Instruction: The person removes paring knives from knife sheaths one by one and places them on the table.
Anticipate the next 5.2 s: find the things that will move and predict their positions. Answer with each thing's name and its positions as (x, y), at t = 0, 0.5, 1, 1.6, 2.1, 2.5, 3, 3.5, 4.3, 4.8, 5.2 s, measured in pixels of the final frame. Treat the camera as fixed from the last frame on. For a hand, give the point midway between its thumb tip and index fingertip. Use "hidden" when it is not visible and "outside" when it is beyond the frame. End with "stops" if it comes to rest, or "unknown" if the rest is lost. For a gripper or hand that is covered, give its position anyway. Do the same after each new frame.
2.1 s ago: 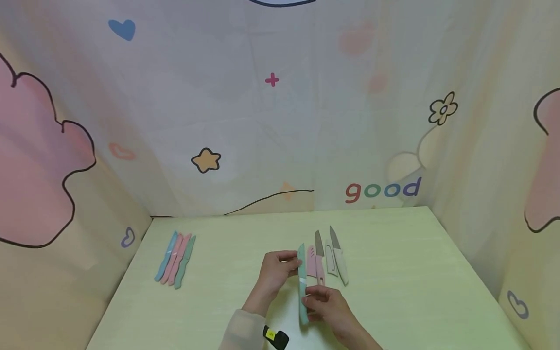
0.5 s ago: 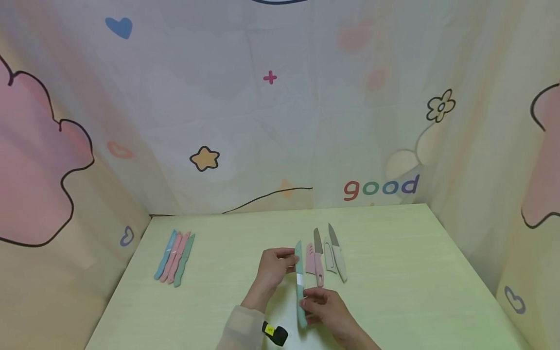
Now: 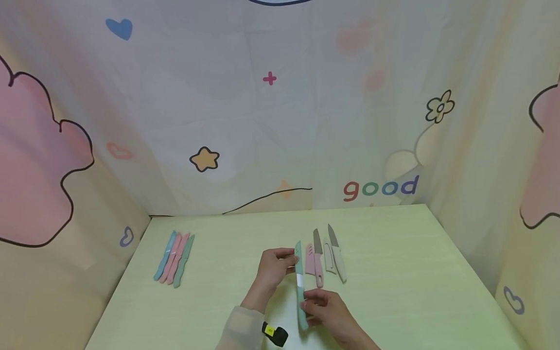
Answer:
green-handled paring knife with white blade: (300, 293) (300, 294) (300, 296) (300, 301) (304, 296) (305, 289) (305, 283) (305, 279) (304, 274) (301, 270) (299, 265)
green knife sheath: (298, 257) (297, 256) (296, 253) (287, 249) (287, 254) (291, 259) (294, 267) (298, 274) (297, 278) (295, 275) (292, 269)
left hand: (299, 250) (298, 248) (296, 246) (288, 242) (288, 246) (291, 251) (294, 259) (297, 268) (297, 271) (294, 269) (291, 263)
right hand: (300, 292) (300, 294) (300, 296) (300, 299) (303, 293) (304, 286) (305, 282) (305, 279) (304, 275) (302, 271) (300, 265)

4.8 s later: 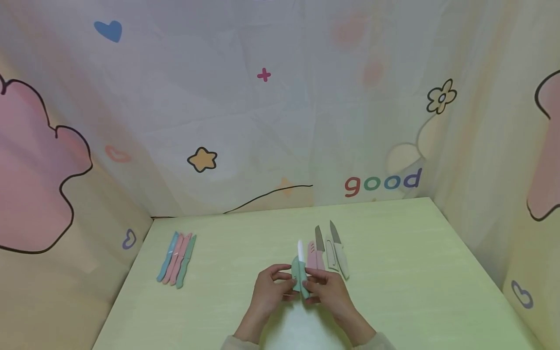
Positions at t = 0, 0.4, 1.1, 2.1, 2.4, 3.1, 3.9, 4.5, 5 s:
green-handled paring knife with white blade: (302, 268) (300, 264) (299, 258) (297, 257) (296, 256) (298, 255) stops
green knife sheath: (296, 273) (293, 268) (291, 262) (290, 259) (290, 258) (292, 257) stops
left hand: (295, 267) (292, 261) (291, 256) (291, 253) (290, 253) (293, 255) (295, 257) (285, 257) (267, 263)
right hand: (303, 269) (301, 263) (301, 259) (299, 256) (298, 256) (300, 256) (303, 259) (291, 256) (274, 263)

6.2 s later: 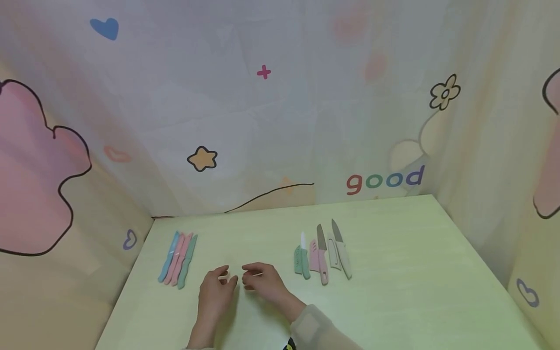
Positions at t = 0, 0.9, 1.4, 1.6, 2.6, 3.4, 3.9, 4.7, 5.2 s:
green-handled paring knife with white blade: (185, 265) (186, 262) (187, 263) (189, 264) (207, 277) (208, 278) (212, 277) (226, 277) (230, 277)
green knife sheath: (192, 247) (192, 246) (192, 247) (194, 247) (210, 257) (204, 260) (206, 256) (221, 254) (226, 254)
left hand: (237, 264) (210, 265) (209, 267) (209, 267) (214, 270) (211, 269) (217, 269) (231, 269) (233, 266)
right hand: (247, 265) (226, 271) (224, 272) (223, 273) (221, 270) (222, 271) (226, 270) (230, 270) (235, 272)

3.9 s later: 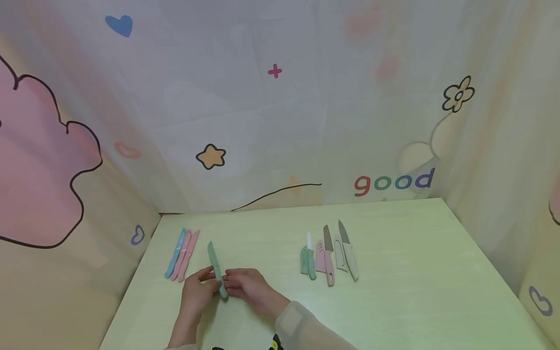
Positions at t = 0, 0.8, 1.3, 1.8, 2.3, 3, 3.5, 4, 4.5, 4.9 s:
green-handled paring knife with white blade: (219, 275) (233, 275) (237, 276) (239, 282) (243, 285) (256, 285) (268, 288) (279, 289) (292, 292) (301, 293)
green knife sheath: (213, 254) (227, 252) (232, 252) (232, 258) (239, 259) (254, 259) (266, 261) (277, 262) (291, 265) (299, 267)
left hand: (223, 267) (237, 267) (239, 264) (237, 257) (242, 254) (256, 254) (268, 255) (279, 256) (292, 259) (300, 259)
right hand: (232, 268) (237, 269) (241, 270) (243, 276) (248, 279) (260, 281) (270, 284) (280, 284) (293, 288) (301, 288)

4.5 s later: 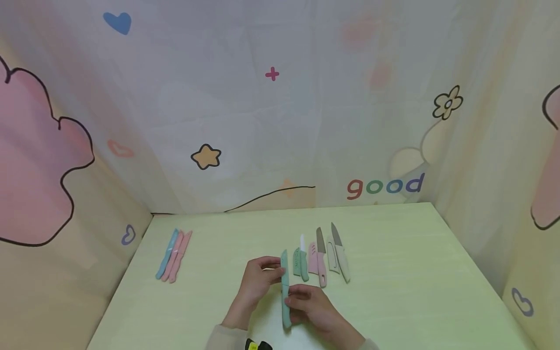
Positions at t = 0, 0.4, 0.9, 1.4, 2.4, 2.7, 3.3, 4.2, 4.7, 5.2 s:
green-handled paring knife with white blade: (285, 293) (294, 294) (298, 295) (300, 296) (300, 298) (300, 299) (300, 303) (300, 306) stops
green knife sheath: (284, 265) (293, 268) (297, 267) (299, 268) (299, 268) (298, 269) (297, 267) (296, 265) (295, 264) (293, 261)
left hand: (285, 260) (293, 260) (296, 261) (300, 261) (298, 260) (298, 260) (298, 258) (297, 258) (296, 256) (294, 254)
right hand: (286, 289) (294, 289) (298, 290) (299, 291) (300, 293) (299, 295) (299, 296) (299, 303) stops

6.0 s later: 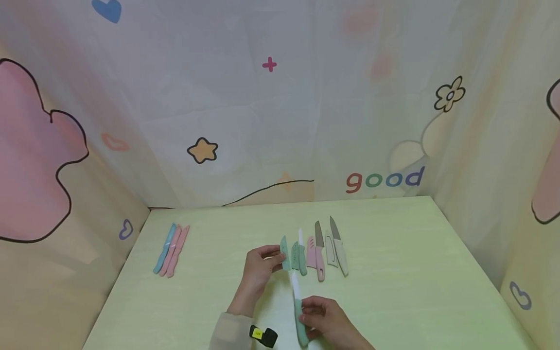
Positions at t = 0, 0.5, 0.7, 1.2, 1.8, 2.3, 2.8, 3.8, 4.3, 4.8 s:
green-handled paring knife with white blade: (298, 305) (299, 298) (300, 295) (299, 291) (300, 288) (301, 283) (303, 280) (291, 274) (285, 263) (286, 254)
green knife sheath: (285, 253) (287, 262) (287, 264) (291, 271) (293, 278) (294, 282) (296, 284) (284, 280) (279, 271) (279, 262)
left hand: (286, 247) (288, 255) (289, 257) (291, 263) (293, 268) (295, 271) (297, 276) (289, 272) (283, 263) (279, 256)
right hand: (298, 303) (299, 293) (299, 291) (300, 286) (300, 283) (301, 282) (302, 280) (293, 273) (288, 264) (288, 256)

